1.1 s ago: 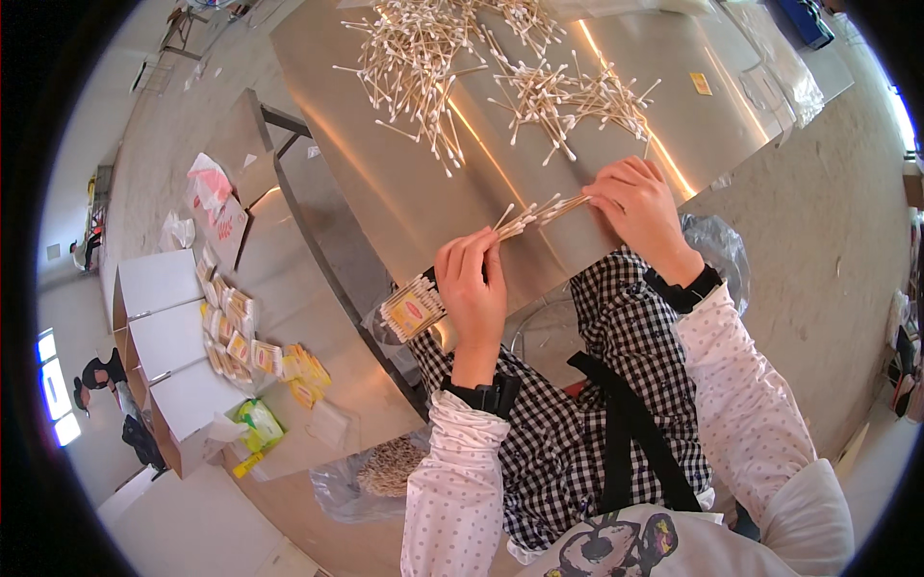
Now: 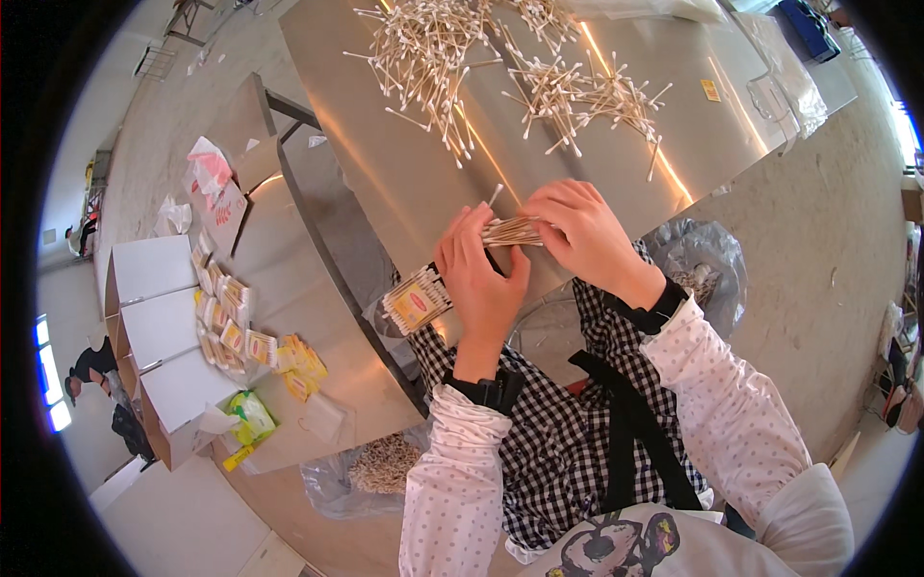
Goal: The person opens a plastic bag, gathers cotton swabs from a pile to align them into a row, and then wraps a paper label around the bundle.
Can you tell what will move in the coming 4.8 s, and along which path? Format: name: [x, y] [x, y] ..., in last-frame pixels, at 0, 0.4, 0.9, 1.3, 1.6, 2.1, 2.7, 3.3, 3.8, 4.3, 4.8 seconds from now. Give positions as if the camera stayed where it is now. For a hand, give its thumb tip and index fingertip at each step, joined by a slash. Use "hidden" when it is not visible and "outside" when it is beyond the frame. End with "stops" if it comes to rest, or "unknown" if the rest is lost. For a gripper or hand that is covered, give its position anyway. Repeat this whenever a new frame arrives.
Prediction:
small bunch of wooden cotton swabs: [510, 231] [502, 233] [508, 234] [507, 232] [512, 228] [528, 233] [520, 210] [505, 199] [506, 217] stops
left hand: [512, 248]/[491, 210] [466, 257]/[458, 227] [464, 233]/[464, 223] [479, 207]/[478, 195] [482, 216]/[492, 206] [560, 256]/[509, 207] [548, 228]/[487, 178] [551, 223]/[491, 168] [565, 269]/[504, 221] [567, 269]/[501, 225] unknown
right hand: [539, 231]/[530, 217] [531, 242]/[520, 221] [534, 237]/[523, 219] [530, 238]/[522, 224] [530, 240]/[523, 213] [560, 203]/[561, 182] [563, 199]/[562, 184] [564, 196]/[562, 184] [560, 195]/[559, 186] [538, 209]/[527, 201] [525, 206]/[521, 195]

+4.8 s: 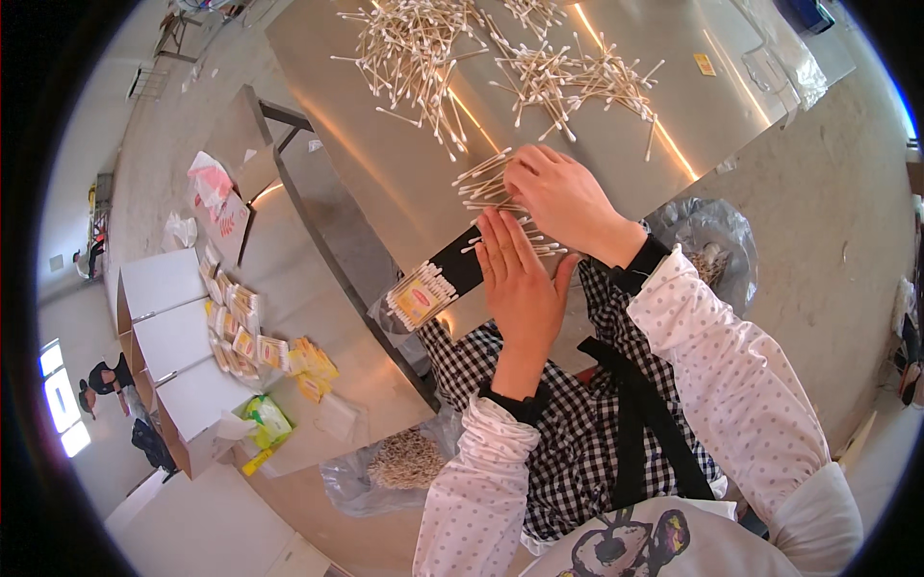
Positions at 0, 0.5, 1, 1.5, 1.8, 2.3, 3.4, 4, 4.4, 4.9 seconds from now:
right hand: [521, 196]/[515, 186] [576, 186]/[576, 178] [563, 271]/[560, 265] [559, 198]/[559, 187] [553, 176]/[550, 166] [549, 178]/[546, 173] [569, 156]/[554, 136] [544, 147]/[518, 134] [566, 165]/[543, 147] [552, 241]/[545, 228]

